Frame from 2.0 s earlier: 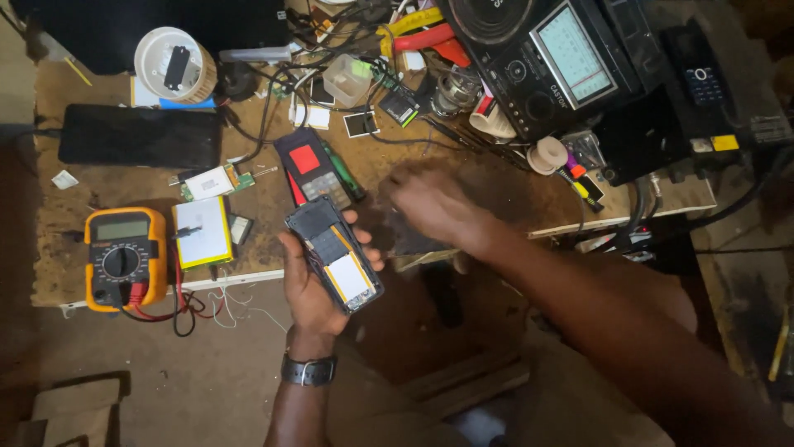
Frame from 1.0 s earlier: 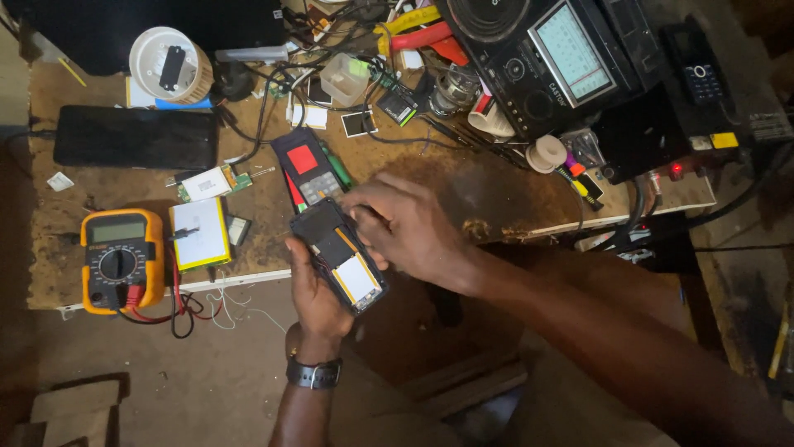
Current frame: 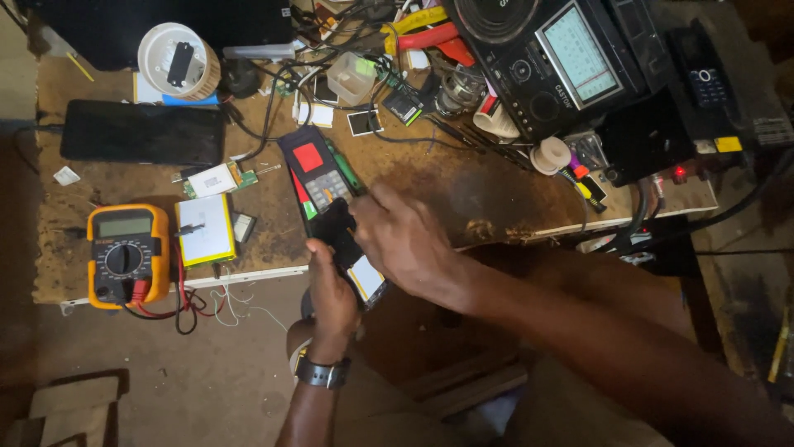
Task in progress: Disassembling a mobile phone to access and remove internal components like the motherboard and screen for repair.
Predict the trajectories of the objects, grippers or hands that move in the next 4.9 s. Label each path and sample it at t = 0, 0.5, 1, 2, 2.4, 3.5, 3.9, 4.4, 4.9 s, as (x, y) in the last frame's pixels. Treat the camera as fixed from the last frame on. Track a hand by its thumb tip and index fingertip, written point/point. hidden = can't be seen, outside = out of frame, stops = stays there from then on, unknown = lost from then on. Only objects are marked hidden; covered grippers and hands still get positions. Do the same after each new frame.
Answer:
opened phone housing: (345, 252) (342, 262) (345, 261) (335, 254) (339, 255) (356, 260) (326, 255) stops
small black plastic phone cover: (329, 221) (325, 224) (327, 222) (319, 181) (328, 185) stops
small white-backed phone screen: (366, 276) (355, 286) (357, 284) (348, 274) (352, 276) (364, 285) (341, 277) stops
left hand: (298, 248)/(323, 239) (295, 240)/(367, 242) (300, 240)/(369, 237) (283, 238)/(355, 228) (285, 235)/(356, 226) (310, 234)/(378, 235) (269, 239)/(331, 204) (267, 243)/(328, 207) (266, 244)/(323, 205)
right hand: (357, 219)/(349, 206) (367, 210)/(361, 217) (365, 212)/(357, 214) (332, 178)/(316, 167) (365, 177)/(355, 185) (373, 219)/(367, 212) (376, 254)/(369, 252) (376, 268)/(370, 265) (380, 276)/(381, 278)

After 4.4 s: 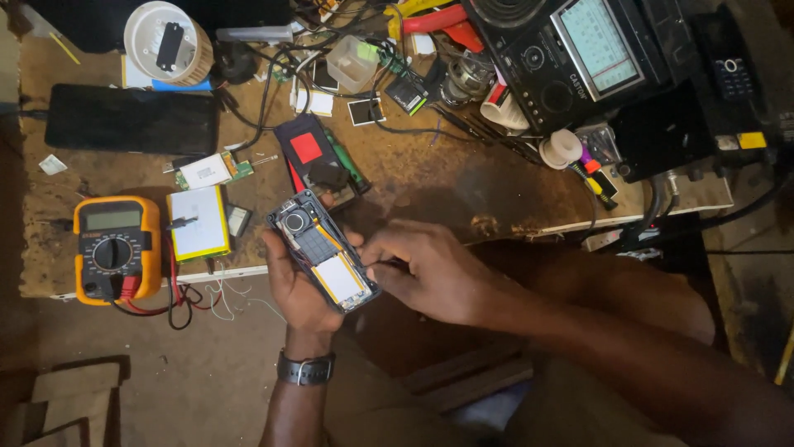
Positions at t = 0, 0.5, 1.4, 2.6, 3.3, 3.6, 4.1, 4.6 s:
opened phone housing: (324, 252) (318, 250) (316, 247) (306, 237) (328, 240) (330, 239) (331, 242) (335, 243)
small white-backed phone screen: (339, 277) (335, 273) (330, 271) (323, 257) (341, 262) (343, 261) (344, 264) (349, 264)
left hand: (264, 236)/(328, 199) (262, 237)/(322, 198) (255, 235)/(320, 198) (254, 234)/(309, 203) (272, 235)/(336, 201) (274, 235)/(341, 201) (281, 237)/(348, 207) (280, 235)/(350, 204)
right hand: (376, 266)/(370, 263) (380, 274)/(382, 276) (375, 269)/(373, 272) (492, 144)/(494, 151) (565, 194)/(555, 185) (580, 192)/(575, 167) (543, 205)/(556, 190) (549, 204)/(560, 188)

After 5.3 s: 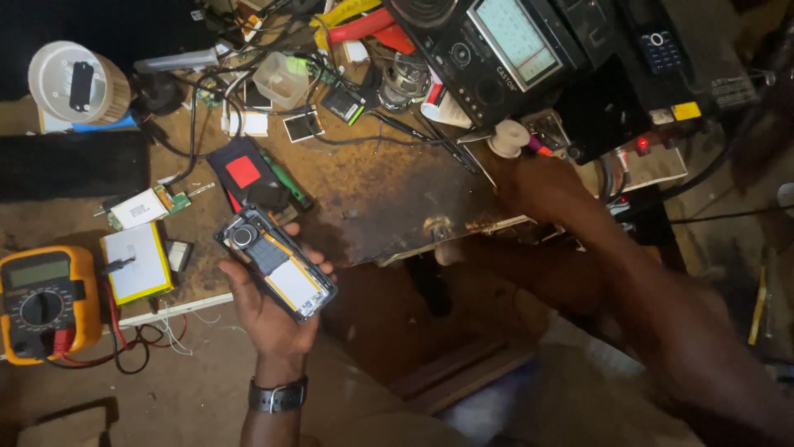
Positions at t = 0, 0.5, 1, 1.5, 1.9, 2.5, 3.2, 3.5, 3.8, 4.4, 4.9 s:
opened phone housing: (275, 262) (277, 261) (285, 261) (283, 262) (283, 262) (272, 263) (270, 263) (271, 264) (266, 263) (257, 263) (269, 262)
metal pry tool: (480, 166) (493, 169) (465, 212) (396, 236) (414, 198) (381, 241) (378, 236) (377, 236) (387, 227) (364, 299) (388, 281)
left hand: (216, 265)/(288, 225) (221, 265)/(292, 226) (228, 268)/(302, 224) (227, 269)/(302, 225) (228, 269)/(302, 225) (222, 274)/(276, 228) (217, 272)/(282, 229) (214, 272)/(284, 228) (218, 272)/(273, 229) (203, 277)/(279, 231) (214, 273)/(282, 232)
right hand: (495, 197)/(513, 195) (515, 182)/(517, 179) (473, 208)/(461, 206) (399, 240)/(392, 236) (405, 212)/(397, 205) (340, 268)/(334, 272) (351, 249)/(337, 260) (352, 247)/(337, 259) (361, 240)/(344, 247) (318, 309)/(306, 316) (333, 295)/(319, 297)

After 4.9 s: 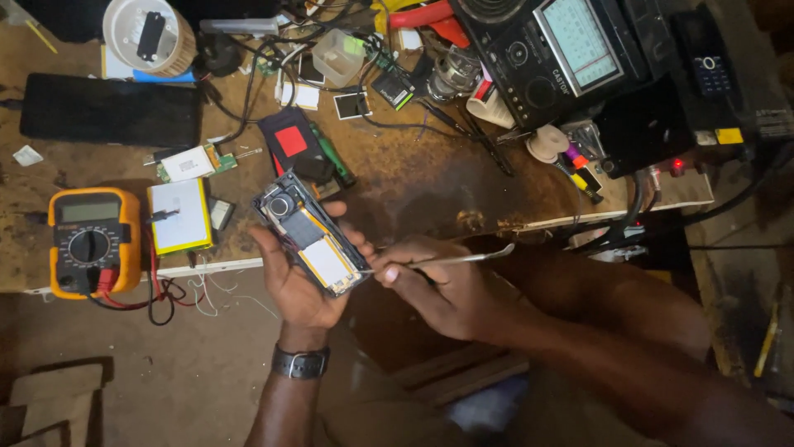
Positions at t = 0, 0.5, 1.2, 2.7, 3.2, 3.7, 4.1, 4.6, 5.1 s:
opened phone housing: (311, 233) (311, 234) (295, 233) (281, 236) (279, 237) (276, 236) (287, 233) (304, 234) (318, 231)
metal pry tool: (439, 261) (436, 260) (419, 289) (394, 328) (372, 343) (397, 324) (406, 321) (403, 150) (366, 121)
small white-backed phone screen: (326, 262) (327, 263) (321, 246) (317, 242) (319, 239) (310, 243) (318, 247) (329, 252) (339, 242)
left hand: (258, 237)/(329, 205) (263, 238)/(325, 208) (244, 243)/(315, 207) (245, 256)/(298, 212) (248, 255)/(293, 216) (233, 251)/(297, 210) (239, 247)/(310, 207) (251, 240)/(320, 198) (269, 221)/(315, 189)
right hand: (389, 267)/(372, 268) (389, 262)/(371, 262) (365, 282)/(343, 281) (358, 306)/(342, 286) (344, 313)/(332, 292) (357, 310)/(344, 291) (360, 307)/(343, 284) (405, 171)/(422, 170) (374, 149)/(373, 135)

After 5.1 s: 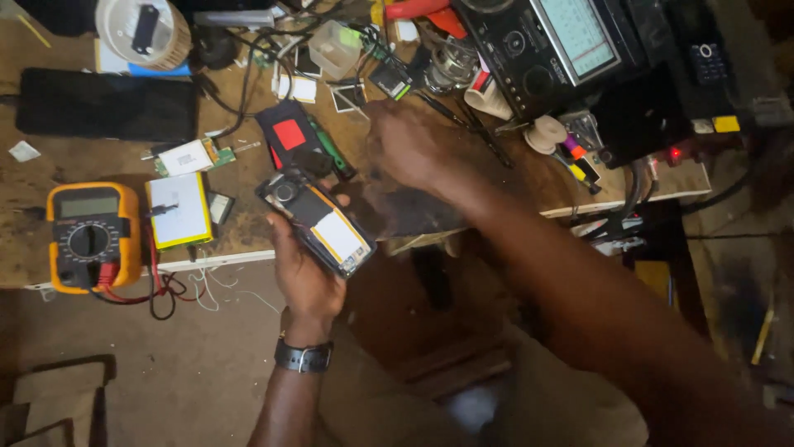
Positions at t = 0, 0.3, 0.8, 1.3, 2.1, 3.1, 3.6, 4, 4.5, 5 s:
metal pry tool: (362, 113) (341, 110) (339, 121) stops
small white-backed phone screen: (337, 235) (338, 237) (334, 231) (338, 232) (344, 242) (341, 247) (333, 225) (321, 203) stops
left hand: (267, 214)/(312, 182) (276, 215)/(315, 188) (266, 212)/(294, 196) (276, 210)/(307, 195) (291, 208)/(317, 196) (293, 196)/(323, 188) (299, 203)/(332, 193) (286, 209)/(330, 191) (284, 211)/(341, 190) (286, 211)/(344, 190)
right hand: (371, 142)/(369, 128) (352, 127)/(344, 106) (333, 223)/(340, 198) (347, 261)/(333, 201) (367, 248)/(333, 222) (375, 251)/(336, 232) (354, 228)/(352, 220) (352, 216)/(347, 213) (355, 258)/(356, 258) (351, 258)/(352, 258)

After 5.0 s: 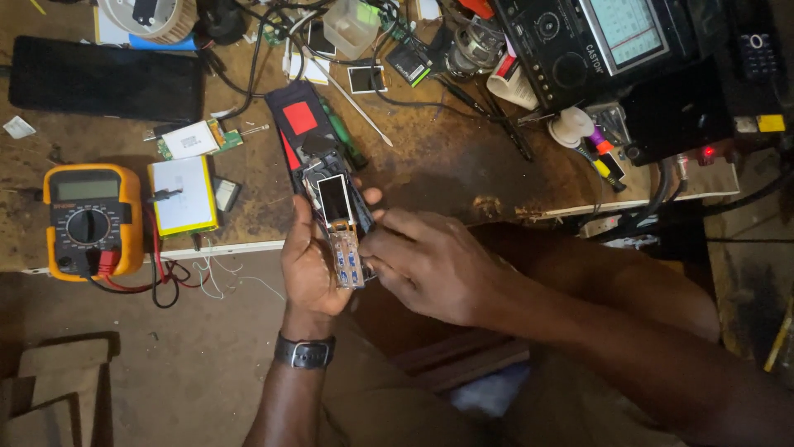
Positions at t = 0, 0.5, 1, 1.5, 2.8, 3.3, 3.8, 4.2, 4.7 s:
opened phone housing: (337, 217) (334, 207) (332, 203) (347, 209) (354, 213) (369, 223) (371, 227) stops
small white-backed phone screen: (334, 199) (343, 198) (343, 194) (353, 192) (360, 197) (366, 201) (369, 201) stops
blue phone motherboard: (347, 258) (352, 256) (353, 250) (366, 224) (365, 234) (384, 205) (387, 201) stops
left hand: (296, 201)/(357, 180) (291, 201)/(351, 177) (308, 204)/(346, 174) (334, 223)/(343, 173) (353, 240)/(353, 181) (364, 234)/(369, 187) (366, 238)/(374, 189) (363, 240)/(373, 187) (361, 244)/(378, 192)
right hand: (365, 257)/(366, 256) (372, 282)/(369, 269) (367, 276)/(372, 258) (385, 229)/(383, 214) (386, 242)/(372, 233) (407, 194)/(394, 184) (411, 176)/(398, 173) (409, 175)/(396, 172) (414, 171)/(397, 167)

